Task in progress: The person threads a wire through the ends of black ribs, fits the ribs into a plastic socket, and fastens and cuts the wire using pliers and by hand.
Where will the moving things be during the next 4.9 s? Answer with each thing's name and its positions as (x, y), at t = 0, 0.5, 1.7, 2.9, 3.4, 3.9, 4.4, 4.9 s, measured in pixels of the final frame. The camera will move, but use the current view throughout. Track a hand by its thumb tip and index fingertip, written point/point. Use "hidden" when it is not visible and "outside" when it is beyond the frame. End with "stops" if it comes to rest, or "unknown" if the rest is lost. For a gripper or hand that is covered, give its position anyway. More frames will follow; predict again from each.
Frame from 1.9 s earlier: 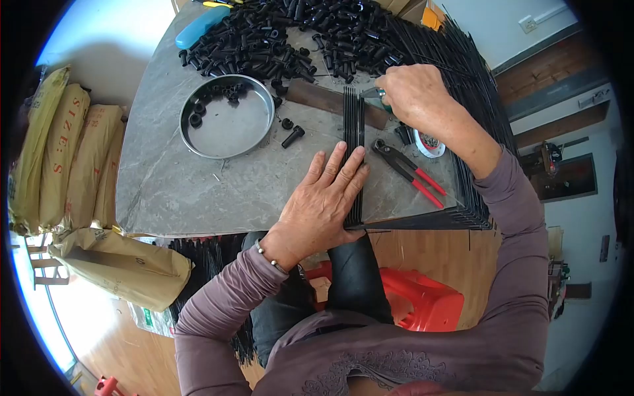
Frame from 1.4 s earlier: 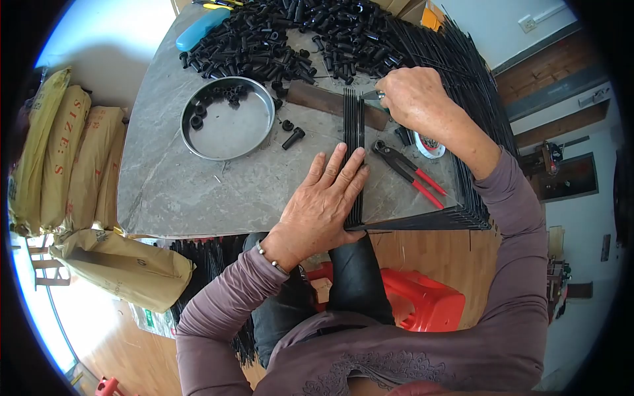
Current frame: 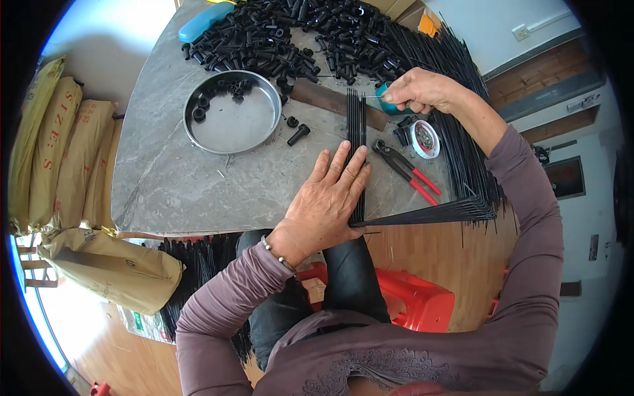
yellow-handled snips: (388, 98) (389, 97) (389, 97) (389, 97) (387, 98) (390, 97) (389, 99) (384, 128)
right hand: (386, 96)/(391, 103) (386, 94)/(399, 106) (385, 97)/(390, 105) (386, 98)/(389, 106) (386, 97)/(389, 104) (385, 95)/(389, 103) (383, 91)/(385, 105) (391, 131)/(389, 136)

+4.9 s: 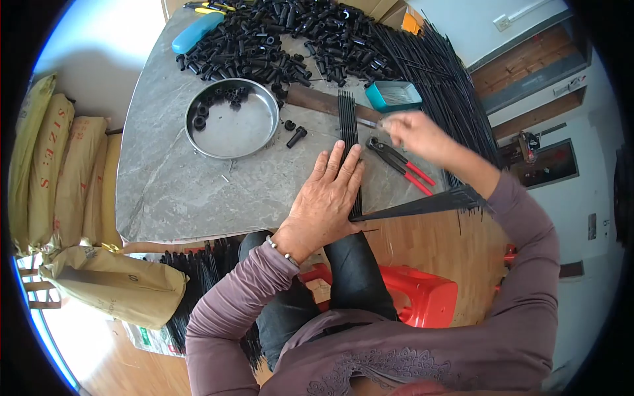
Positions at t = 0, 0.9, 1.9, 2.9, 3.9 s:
bundle of black ribs: (351, 154) (360, 156) (360, 163) stops
yellow-handled snips: (376, 125) (376, 162) stops
left hand: (361, 223)/(362, 164) (365, 222)/(372, 164) (349, 198)/(373, 166) (354, 214)/(373, 165) (351, 221)/(372, 165)
right hand: (383, 128)/(382, 133) (403, 114)/(403, 110) (402, 98)/(402, 97) (381, 104)/(378, 103) (378, 100)/(374, 98)

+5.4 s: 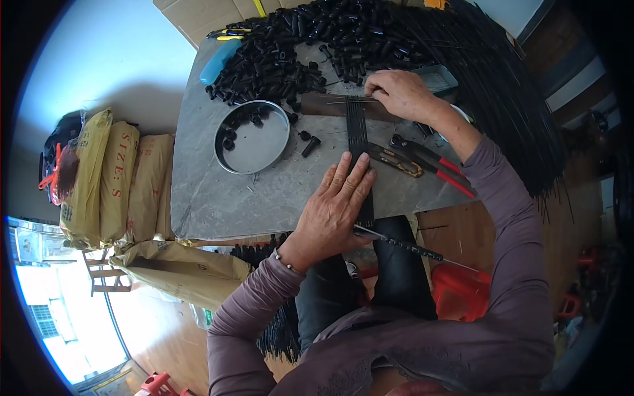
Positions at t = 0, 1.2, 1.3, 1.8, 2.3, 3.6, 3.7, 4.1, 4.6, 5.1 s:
bundle of black ribs: (360, 160) (360, 169) (362, 173) (279, 306) (380, 324) (357, 258) (365, 274) (434, 326) (413, 337) (412, 337)
thin metal wire: (353, 102) (335, 104) (334, 106) (396, 231) (428, 320) (342, 250) (350, 251) (376, 268) (415, 292) (413, 289)
left hand: (366, 217)/(374, 169) (374, 237)/(372, 173) (374, 237)/(372, 177) (186, 287)/(224, 230) (374, 339)/(371, 322) (374, 304)/(382, 294) (382, 303)/(391, 292) (414, 303)/(434, 290) (430, 298)/(434, 299) (425, 295)/(430, 288)
right hand: (377, 92)/(375, 93) (367, 120)/(353, 113) (362, 136)/(350, 131) (359, 328)/(342, 321) (398, 325)/(398, 319) (363, 323)/(368, 320) (368, 327)/(369, 323) (515, 300)/(469, 280) (430, 294)/(417, 279) (403, 293)/(398, 281)

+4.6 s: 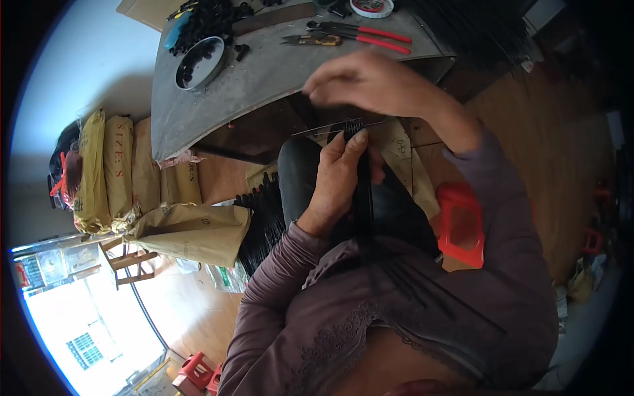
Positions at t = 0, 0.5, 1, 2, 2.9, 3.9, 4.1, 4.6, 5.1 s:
bundle of black ribs: (364, 193) (364, 195) (355, 188) (346, 188) (338, 127) (341, 131) (339, 136) (320, 188) (318, 195)
thin metal wire: (342, 128) (341, 127) (341, 118) (332, 124) (333, 93) hidden hidden (303, 120) (298, 127)
black plastic socket: hidden hidden hidden hidden hidden outside (277, 26) (261, 131) (254, 129)
left hand: (362, 131)/(376, 139) (358, 132)/(371, 132) (343, 134)/(346, 115) (273, 94)/(333, 117) outside outside (284, 36)/(280, 34) (275, 132)/(287, 124) (269, 127)/(276, 116)
right hand: (323, 92)/(311, 88) (322, 124)/(320, 120) (364, 104)/(365, 115) (328, 152)/(312, 155) (328, 108)/(316, 113) (330, 107)/(319, 114) (329, 113)/(320, 115) (304, 144)/(296, 146) (304, 151)/(297, 154)

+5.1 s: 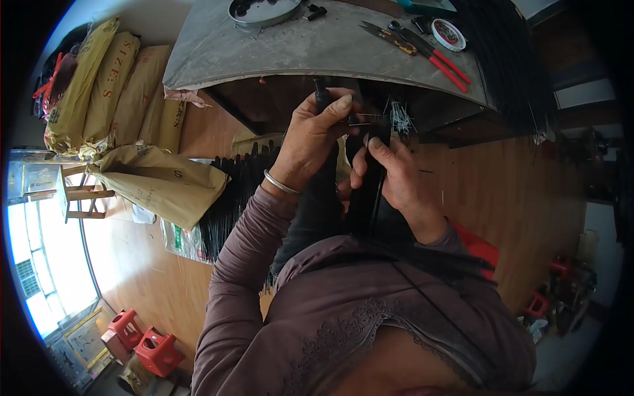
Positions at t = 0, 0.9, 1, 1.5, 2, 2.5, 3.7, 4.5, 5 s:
thin metal wire: (374, 115) (379, 112) (379, 112) (375, 112) (376, 111) (374, 110) (389, 111) (381, 116) (381, 117)
black plastic socket: (322, 95) (331, 87) (330, 86) (325, 86) (325, 86) (322, 84) (340, 114) (345, 115) (337, 119)
left hand: (344, 100)/(349, 92) (355, 95)/(357, 87) (355, 94)/(357, 86) (352, 93)/(356, 86) (351, 92)/(354, 86) (349, 91)/(353, 85) (361, 121)/(360, 111) (375, 127)/(374, 116) (370, 126)/(366, 112)
right hand: (376, 140)/(360, 139) (369, 139)/(357, 141) (368, 139)/(356, 141) (369, 139)/(357, 142) (369, 137)/(358, 141) (367, 138)/(355, 140) (370, 141)/(363, 136) (365, 153)/(356, 153) (367, 154)/(355, 157)

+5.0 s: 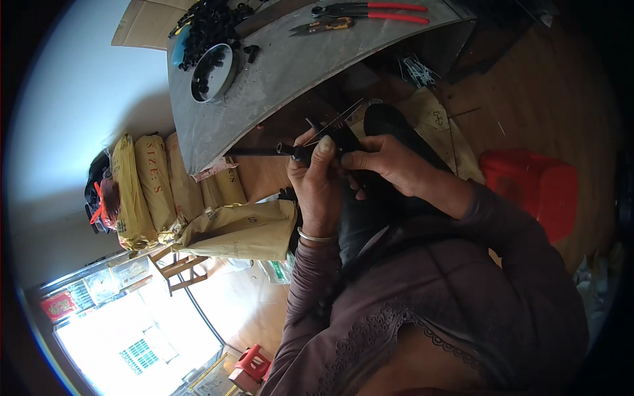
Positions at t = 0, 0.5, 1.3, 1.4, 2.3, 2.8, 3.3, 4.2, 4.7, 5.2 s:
bundle of black ribs: (369, 193) (369, 196) (374, 200) (373, 199) (377, 201) (377, 205) stops
thin metal wire: (337, 120) (340, 122) (345, 123) (344, 123) (348, 127) (354, 131) (353, 135) (348, 138) (349, 138) (352, 134)
black plastic socket: (293, 151) (296, 151) (300, 153) (300, 154) (305, 158) (304, 163) (305, 167) (301, 164) (297, 166) (307, 160)
left hand: (323, 139)/(320, 125) (322, 145)/(325, 127) (328, 143)/(332, 127) (326, 142)/(332, 129) (330, 147)/(336, 135) (339, 154)/(341, 136) (341, 160)/(342, 145) (339, 158)/(341, 145) (335, 161)/(337, 145) (344, 154)/(344, 134)
right hand: (344, 161)/(342, 165) (354, 155)/(349, 164) (356, 160)/(347, 164) (355, 160)/(346, 162) (358, 162)/(346, 171) (354, 164)/(346, 160) (354, 166)/(344, 166) (357, 163)/(343, 169) (348, 172)/(353, 174) (355, 164)/(353, 166)

